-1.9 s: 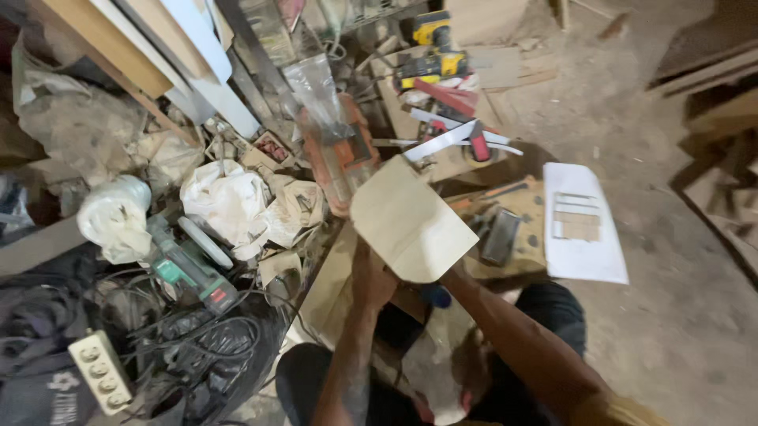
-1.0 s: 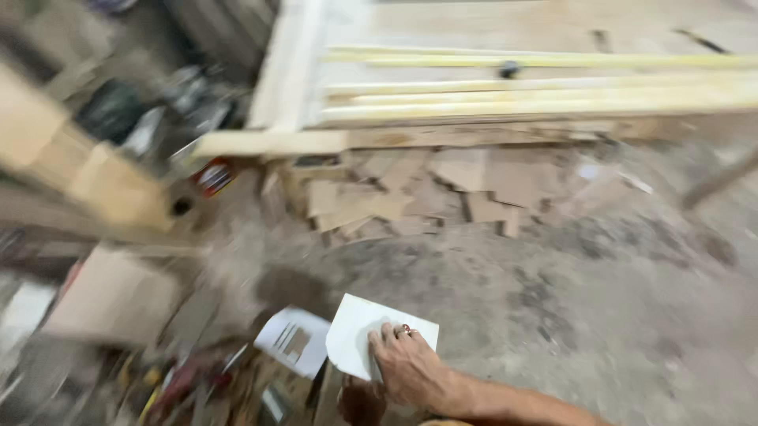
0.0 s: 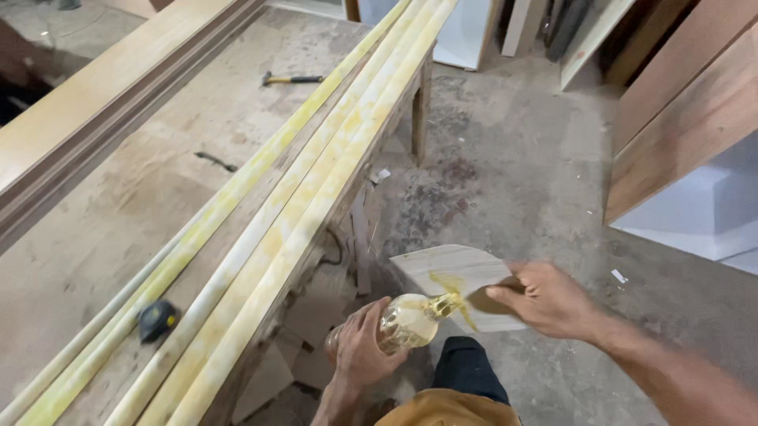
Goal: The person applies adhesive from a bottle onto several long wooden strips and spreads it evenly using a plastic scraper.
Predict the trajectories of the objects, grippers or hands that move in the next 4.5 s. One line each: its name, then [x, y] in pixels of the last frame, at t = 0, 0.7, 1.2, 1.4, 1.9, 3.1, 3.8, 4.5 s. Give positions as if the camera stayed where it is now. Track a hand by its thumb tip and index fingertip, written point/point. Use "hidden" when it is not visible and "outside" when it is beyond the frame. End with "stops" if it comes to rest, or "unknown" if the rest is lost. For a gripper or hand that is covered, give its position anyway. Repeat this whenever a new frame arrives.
white plastic scraper: [464, 284] [512, 20] [469, 13] outside outside [387, 27] outside outside
clear bottle of amber adhesive: [393, 327] [376, 104] [332, 11] [316, 20] [318, 10] stops
left hand: [405, 347]/[387, 299] [395, 112]/[365, 107] [341, 15]/[306, 14] [325, 21]/[292, 27] [327, 10]/[301, 21] [403, 52]/[376, 49] [401, 64]/[376, 59] [337, 21]/[304, 21]
right hand: [489, 289]/[485, 290] [523, 19]/[530, 15] [475, 6]/[482, 13] outside outside [398, 24]/[390, 27] outside outside

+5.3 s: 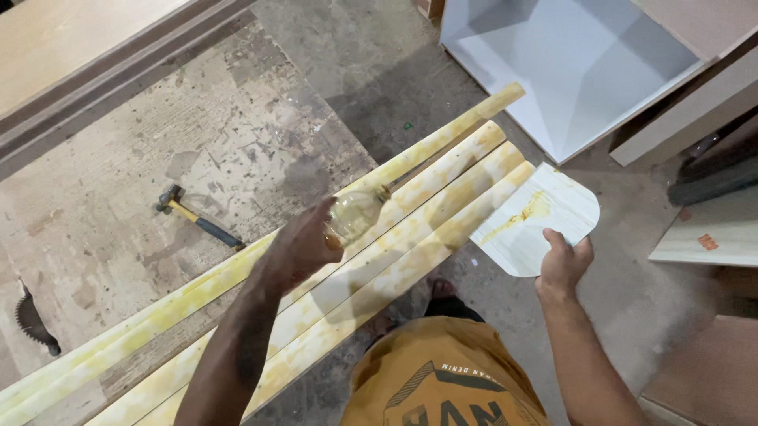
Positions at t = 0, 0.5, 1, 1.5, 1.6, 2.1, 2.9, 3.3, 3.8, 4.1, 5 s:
white plastic scraper: [535, 220] [557, 213] [554, 213] [519, 223] [508, 226] [439, 244] [344, 268] [382, 269] [400, 276] [395, 276] [340, 263]
clear bottle of amber adhesive: [343, 222] [344, 250] [351, 254] [335, 280] [328, 286] [292, 331] [270, 322] [258, 277] [220, 177] [215, 176] [213, 177]
left hand: [344, 258]/[337, 199] [364, 266]/[360, 229] [377, 270]/[368, 234] [362, 293]/[351, 256] [355, 299]/[345, 262] [317, 343]/[307, 298] [283, 349]/[255, 300] [285, 305]/[232, 258] [248, 177]/[179, 172] [250, 177]/[192, 170] [329, 310]/[296, 284]
right hand: [534, 225]/[558, 212] [558, 221]/[577, 205] [558, 223]/[574, 206] [525, 233]/[536, 218] [513, 234]/[524, 220] [450, 252]/[455, 230] [362, 289]/[366, 277] [407, 296]/[397, 269] [405, 295]/[391, 280] [404, 292]/[387, 280] [345, 270]/[331, 268]

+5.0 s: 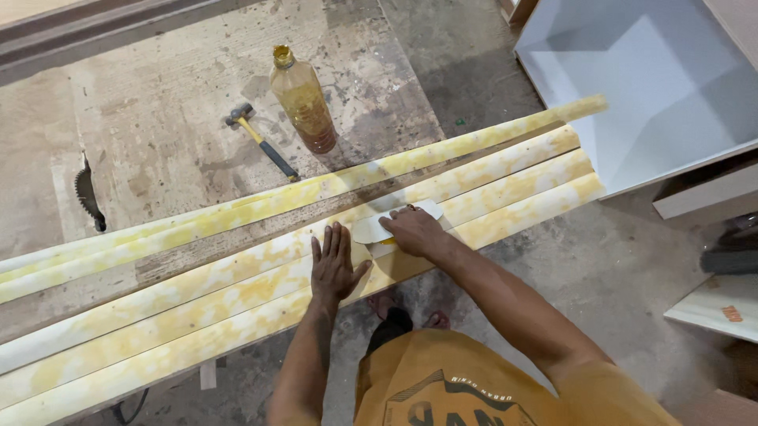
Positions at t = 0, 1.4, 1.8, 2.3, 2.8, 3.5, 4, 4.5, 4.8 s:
white plastic scraper: [394, 221] [414, 235] [401, 224] [398, 216] [402, 228] [428, 292] [449, 203] [455, 194] [451, 193]
right hand: [399, 229]/[383, 224] [430, 248]/[404, 235] [401, 238]/[387, 226] [399, 228]/[384, 217] [403, 238]/[391, 231] [435, 304]/[432, 304] [454, 216]/[437, 204] [461, 205]/[442, 195] [457, 205]/[439, 194]

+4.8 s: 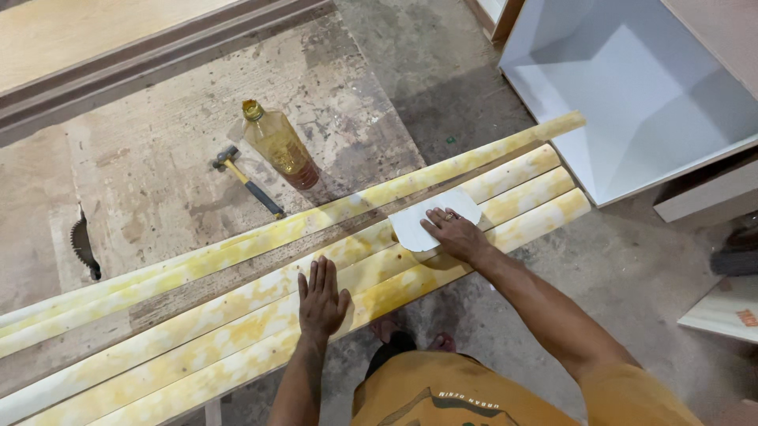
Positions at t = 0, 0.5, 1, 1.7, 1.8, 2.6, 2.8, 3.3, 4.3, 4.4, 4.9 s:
white plastic scraper: [434, 220] [444, 237] [462, 271] [466, 289] [472, 294] [447, 297] [441, 320] [531, 262] [513, 292] [509, 287] [474, 263]
long glue-stained wooden strip: [290, 342] [290, 342] [290, 342] [290, 342] [290, 342] [290, 342] [290, 342] [305, 336] [301, 319] stops
left hand: [346, 291]/[332, 261] [347, 292]/[333, 261] [348, 291]/[333, 261] [349, 292]/[334, 262] [350, 292]/[335, 262] [349, 293]/[334, 262] [348, 290]/[333, 260] [359, 330]/[355, 306] [337, 307]/[339, 299] stops
right hand: [439, 232]/[421, 222] [459, 248]/[437, 244] [479, 282]/[456, 278] [474, 305]/[453, 293] [482, 306]/[462, 295] [450, 313]/[437, 304] [447, 339]/[431, 321] [535, 291]/[542, 272] [531, 307]/[506, 294] [525, 299]/[501, 290] [486, 270]/[466, 268]

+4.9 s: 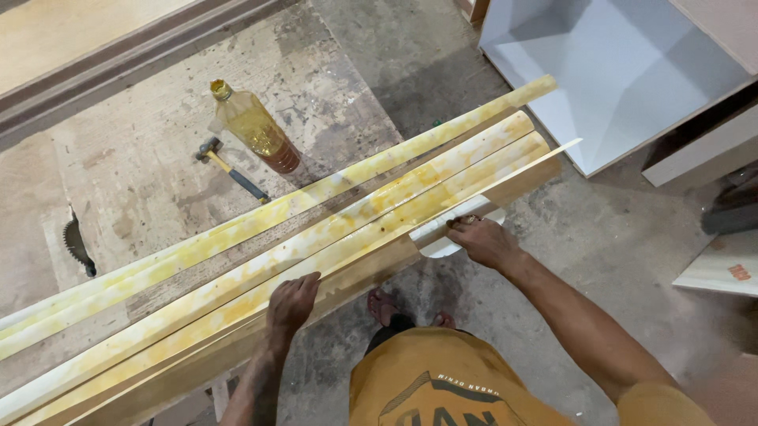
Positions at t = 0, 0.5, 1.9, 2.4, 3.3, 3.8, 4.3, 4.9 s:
white plastic scraper: [452, 228] [447, 237] [515, 213] [515, 225] [512, 216] [507, 213] [526, 251] [553, 201]
long glue-stained wooden strip: [296, 301] [297, 300] [310, 298] [321, 308] [323, 306] [322, 308] [329, 301] [332, 296]
left hand: [319, 283]/[320, 277] [319, 280]/[318, 274] [333, 291]/[337, 278] [347, 306]/[352, 292] [349, 306]/[353, 293] [348, 306]/[353, 293] [345, 307]/[353, 293] [349, 301]/[352, 288]
right hand: [464, 234]/[445, 234] [459, 238]/[451, 244] [545, 227]/[522, 212] [536, 239]/[511, 225] [538, 227]/[503, 218] [534, 223]/[499, 220] [550, 250]/[517, 252] [585, 218]/[548, 204]

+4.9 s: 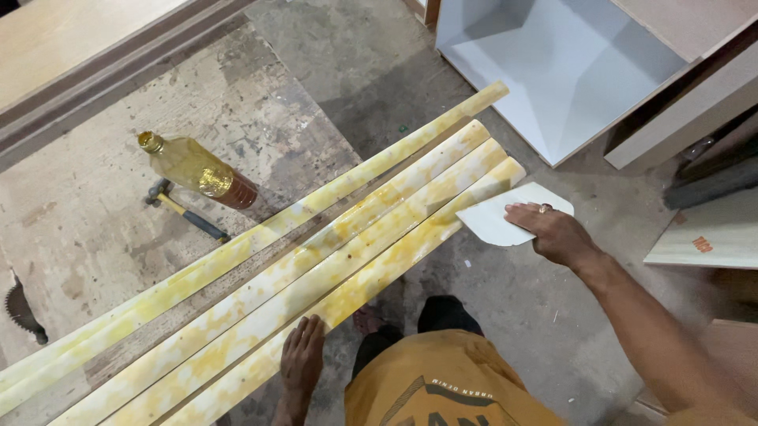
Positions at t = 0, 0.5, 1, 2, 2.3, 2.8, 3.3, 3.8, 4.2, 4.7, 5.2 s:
white plastic scraper: [512, 214] [501, 192] [510, 186] [532, 204] [519, 178] [519, 174] [543, 202] [488, 184] [486, 183] [434, 196] [423, 206]
long glue-stained wooden strip: [302, 335] [303, 329] [302, 332] [308, 332] [305, 330] [303, 331] [304, 333] [302, 332] [288, 345] stops
left hand: [322, 337]/[323, 322] [308, 344]/[312, 316] [311, 343]/[314, 317] [310, 346]/[318, 319] [308, 345]/[314, 317] [308, 347]/[313, 319] [308, 346]/[314, 319] [314, 340]/[313, 317] [316, 328]/[284, 299] [303, 340]/[266, 286] [301, 343]/[264, 288]
right hand: [544, 228]/[507, 217] [520, 200]/[491, 195] [531, 194]/[501, 191] [565, 209]/[526, 209] [543, 184]/[512, 182] [545, 178]/[510, 179] [563, 197]/[534, 209] [508, 196]/[477, 185] [502, 194]/[477, 180] [452, 202]/[427, 206] [438, 207]/[424, 219]

